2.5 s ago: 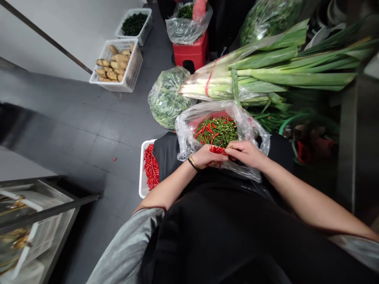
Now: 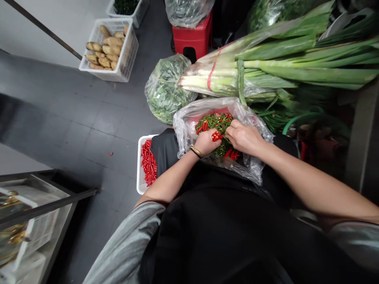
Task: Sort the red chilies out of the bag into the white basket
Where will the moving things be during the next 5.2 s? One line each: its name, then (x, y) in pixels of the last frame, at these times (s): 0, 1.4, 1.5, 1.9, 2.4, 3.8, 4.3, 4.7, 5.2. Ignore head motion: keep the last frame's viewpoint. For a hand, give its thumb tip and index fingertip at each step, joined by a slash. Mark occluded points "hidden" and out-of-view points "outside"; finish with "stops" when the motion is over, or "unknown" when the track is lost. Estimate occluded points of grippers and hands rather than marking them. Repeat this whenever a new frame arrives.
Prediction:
handful of red chilies: (216, 136) (196, 137) (195, 135) (207, 130) (196, 132) hidden hidden hidden hidden
left hand: (221, 141)/(216, 141) (208, 134)/(201, 135) (209, 134)/(201, 135) (214, 136)/(209, 133) (207, 131)/(203, 133) unknown
right hand: (228, 134)/(228, 135) (230, 148)/(228, 145) (225, 132)/(218, 131) (218, 129)/(217, 131) (206, 122)/(213, 124) (223, 130)/(222, 131) (225, 135)/(226, 134) (224, 140)/(226, 140) (218, 135)/(215, 127)

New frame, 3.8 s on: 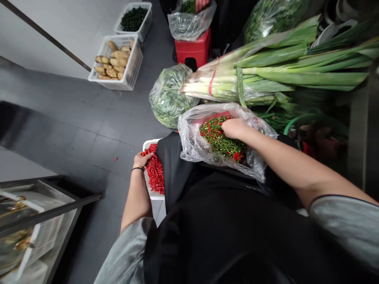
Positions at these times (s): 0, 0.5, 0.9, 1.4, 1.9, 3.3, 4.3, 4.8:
handful of red chilies: hidden hidden hidden hidden (209, 127) (198, 130) (219, 141) (219, 155)
right hand: (225, 131)/(224, 133) (228, 136)/(228, 135) (226, 141)/(228, 141) (221, 137)/(218, 130) (247, 146)/(236, 148) (227, 137)/(226, 140) (224, 148)/(230, 156) (231, 136)/(230, 134)

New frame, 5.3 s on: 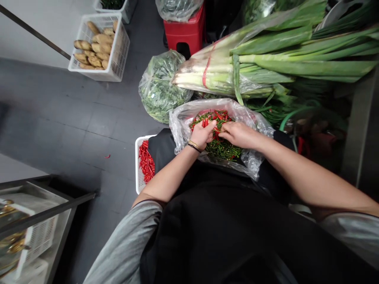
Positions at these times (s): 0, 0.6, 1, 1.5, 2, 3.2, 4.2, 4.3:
handful of red chilies: (205, 124) (211, 128) (210, 142) (198, 131) (208, 132) (210, 136) (193, 127) (197, 130)
left hand: (222, 120)/(211, 128) (225, 127)/(216, 131) (222, 140)/(216, 141) (215, 126)/(211, 130) (225, 135)/(218, 140) (226, 140)/(218, 141) (209, 126)/(201, 133) (211, 130)/(205, 134)
right hand: (220, 132)/(223, 134) (215, 124)/(219, 127) (215, 150)/(222, 158) (216, 129)/(222, 129) (217, 126)/(219, 133) (221, 134)/(223, 140) (230, 137)/(237, 138) (229, 143)/(238, 145)

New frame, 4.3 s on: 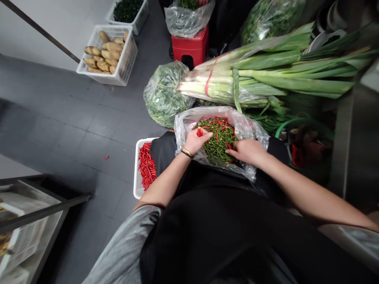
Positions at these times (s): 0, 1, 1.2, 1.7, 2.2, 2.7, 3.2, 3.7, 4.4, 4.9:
handful of red chilies: (200, 133) (198, 138) (189, 137) (188, 134) (216, 147) (207, 133) (208, 147) (204, 135) (209, 142) (207, 141)
left hand: (213, 133)/(207, 137) (213, 140)/(209, 146) (201, 134)/(203, 137) (204, 130)/(202, 131) (231, 154)/(219, 156) (225, 139)/(217, 138) (223, 146)/(216, 150) (222, 137)/(216, 136) (223, 142)/(215, 145) (222, 138)/(217, 139)
right hand: (229, 147)/(237, 149) (213, 123)/(216, 126) (207, 148)/(208, 146) (231, 132)/(234, 131) (224, 140)/(220, 141) (229, 123)/(231, 126) (222, 129)/(224, 130) (221, 126)/(225, 127) (215, 162)/(221, 166) (241, 131)/(242, 132)

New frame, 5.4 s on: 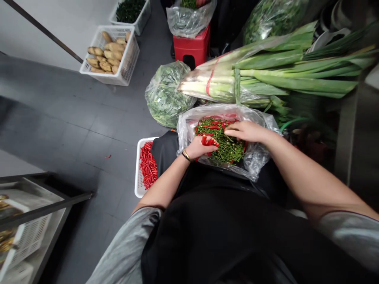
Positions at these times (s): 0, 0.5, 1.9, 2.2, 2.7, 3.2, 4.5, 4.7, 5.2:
handful of red chilies: (208, 143) (202, 137) hidden hidden hidden hidden hidden hidden hidden
handful of red chilies: hidden hidden hidden (218, 142) (213, 148) (211, 149) (209, 141) (213, 145) (203, 137)
left hand: (220, 148)/(218, 147) (216, 138)/(214, 130) (225, 137)/(218, 137) (220, 141)/(215, 139) (218, 153)/(213, 148) (210, 154)/(208, 149) (220, 134)/(215, 141) (225, 139)/(218, 144) (218, 136)/(213, 137)
right hand: (222, 134)/(221, 135) (215, 123)/(219, 127) (217, 136)/(210, 135) (219, 144)/(219, 138) (217, 158)/(221, 164) (222, 148)/(224, 158) (227, 141)/(229, 144) (219, 157)/(221, 160) (230, 138)/(230, 137)

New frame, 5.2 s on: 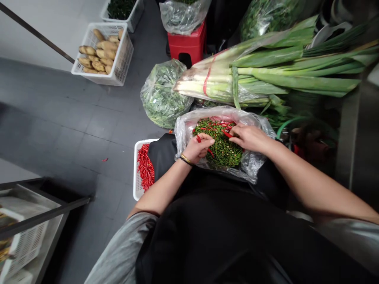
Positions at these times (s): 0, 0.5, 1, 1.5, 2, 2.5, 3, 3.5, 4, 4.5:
handful of red chilies: (201, 142) (205, 146) (203, 151) (203, 149) (196, 147) (190, 143) (196, 138) (198, 138) (209, 159) (206, 142)
left hand: (216, 141)/(211, 141) (220, 146)/(214, 148) (212, 143)/(209, 142) (211, 140)/(209, 144) (202, 137)/(203, 140) (202, 134)/(200, 141) (210, 133)/(206, 136) (214, 134)/(209, 136) (221, 151)/(217, 155) (217, 143)/(214, 140)
right hand: (228, 141)/(229, 139) (219, 156)/(226, 162) (231, 128)/(230, 128) (221, 129)/(218, 124) (229, 146)/(230, 140) (214, 123)/(217, 123) (219, 124)/(220, 126) (217, 127)/(219, 128) (222, 135)/(222, 135) (233, 135)/(234, 136)

